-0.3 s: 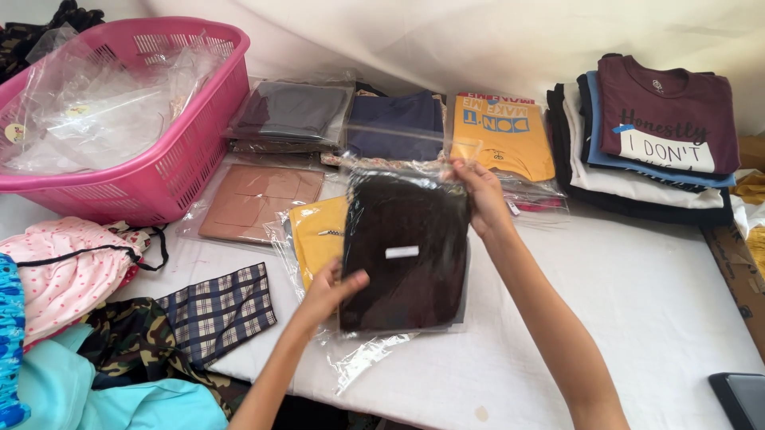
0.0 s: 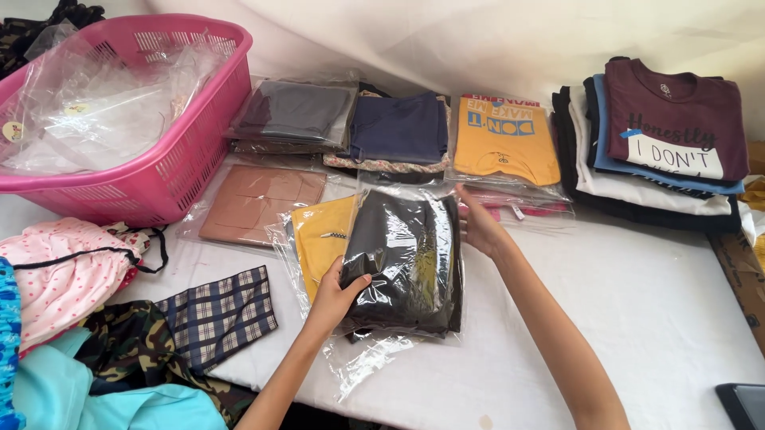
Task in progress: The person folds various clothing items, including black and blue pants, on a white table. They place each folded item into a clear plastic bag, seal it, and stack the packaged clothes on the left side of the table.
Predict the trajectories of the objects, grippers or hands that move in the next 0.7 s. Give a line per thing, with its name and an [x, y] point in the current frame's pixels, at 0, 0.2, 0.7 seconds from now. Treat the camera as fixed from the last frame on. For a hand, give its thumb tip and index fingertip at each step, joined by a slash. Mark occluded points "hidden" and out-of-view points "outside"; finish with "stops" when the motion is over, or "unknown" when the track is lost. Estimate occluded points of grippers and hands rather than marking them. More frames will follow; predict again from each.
black folded garment in clear plastic bag: [403, 260] [399, 254] [320, 127]
left hand: [370, 275]/[364, 259] [364, 267]/[360, 251] [295, 136]/[272, 117]
right hand: [462, 188]/[444, 199] [441, 221]/[453, 194] [432, 212]/[447, 180]

